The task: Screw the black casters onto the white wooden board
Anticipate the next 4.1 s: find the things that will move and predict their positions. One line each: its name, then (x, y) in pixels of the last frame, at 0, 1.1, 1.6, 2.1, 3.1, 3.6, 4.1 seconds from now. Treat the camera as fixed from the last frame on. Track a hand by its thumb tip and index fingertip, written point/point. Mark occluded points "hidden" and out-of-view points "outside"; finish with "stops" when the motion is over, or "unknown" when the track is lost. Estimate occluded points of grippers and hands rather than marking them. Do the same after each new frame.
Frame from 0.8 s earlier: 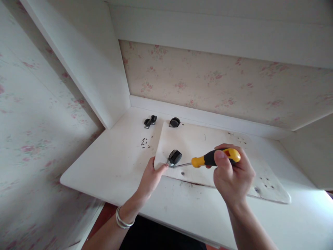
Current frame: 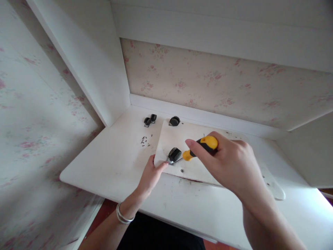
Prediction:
yellow and black screwdriver: (194, 152) (189, 153) (187, 155) hidden (187, 158) (214, 169) (250, 192)
small dark screw: (173, 163) (167, 165) (166, 168) hidden hidden hidden hidden
left hand: (167, 161)/(163, 156) (167, 161)/(163, 155) (167, 161)/(162, 156) (167, 162)/(164, 155) (165, 162)/(164, 157) (148, 140)/(148, 144) (153, 136)/(151, 132)
right hand: (187, 142)/(208, 153) (189, 155)/(194, 147) (194, 134)/(206, 135) unknown

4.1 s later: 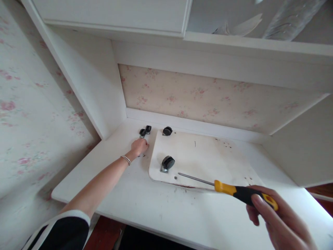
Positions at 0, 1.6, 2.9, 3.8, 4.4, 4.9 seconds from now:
yellow and black screwdriver: (232, 190) (228, 189) (180, 194) (171, 137) (156, 142) (155, 144)
small dark screw: hidden hidden (150, 155) (148, 155) (150, 167) (152, 166)
left hand: (148, 146)/(146, 143) (142, 145)/(143, 147) (151, 157)/(149, 158) (148, 170)/(148, 168) (158, 168)/(154, 160) (158, 169)/(154, 160)
right hand: (255, 198)/(248, 190) (249, 196)/(242, 189) (188, 213)/(187, 194) (176, 124)/(179, 127) (150, 130)/(157, 133) (150, 132)/(157, 135)

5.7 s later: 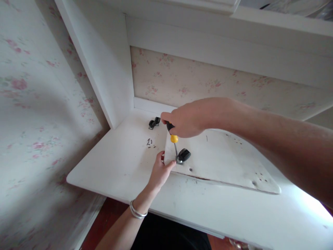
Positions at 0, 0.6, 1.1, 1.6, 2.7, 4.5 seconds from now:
yellow and black screwdriver: (173, 135) (178, 138) (177, 140) (179, 141) (179, 139) (179, 144)
right hand: (171, 132)/(169, 124) (168, 132)/(177, 123) (175, 136)/(166, 123) (170, 136)/(177, 127) (167, 135)/(172, 126) (161, 139)/(174, 128)

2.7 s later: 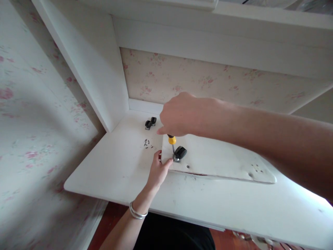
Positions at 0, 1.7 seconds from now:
right hand: (160, 134)/(164, 126) (154, 139)/(166, 127)

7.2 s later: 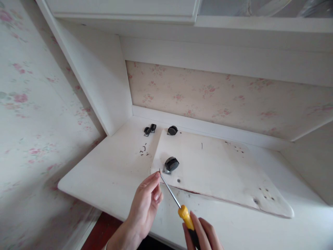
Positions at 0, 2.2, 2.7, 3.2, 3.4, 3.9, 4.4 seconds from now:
yellow and black screwdriver: hidden hidden hidden (215, 216) (213, 211) (218, 204) (212, 190)
small dark screw: (160, 171) (162, 170) (171, 170) (178, 170) (176, 170) (178, 167) (176, 161)
left hand: (161, 173)/(160, 180) (162, 170)/(162, 173) (166, 172)/(168, 174) (152, 172)/(151, 174) (153, 175)/(152, 176) (155, 178)/(152, 178) (153, 180)/(151, 179)

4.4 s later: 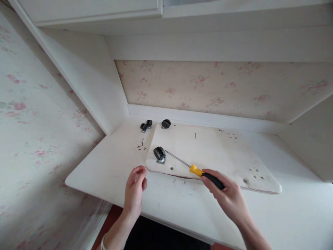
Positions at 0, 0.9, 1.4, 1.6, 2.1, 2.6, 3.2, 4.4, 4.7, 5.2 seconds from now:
yellow and black screwdriver: (200, 173) (190, 140) (179, 136) (173, 133) (171, 133) (169, 134) (170, 135) (171, 137) stops
small dark screw: (166, 151) (166, 155) (162, 155) (162, 154) (162, 157) stops
left hand: (146, 169)/(145, 169) (162, 175)/(163, 165) (162, 175)/(162, 164) (162, 175)/(162, 165) (163, 174)/(163, 165) (161, 174)/(162, 165) (159, 174)/(160, 167) (156, 173)/(158, 168) stops
right hand: (204, 178)/(202, 172) (192, 128)/(199, 128) (178, 127)/(183, 122) (172, 128)/(171, 117) (167, 120)/(174, 120) (164, 126)/(169, 121) (164, 128)/(168, 122) (166, 125)/(176, 125) (164, 127)/(175, 125) (163, 131)/(170, 125)

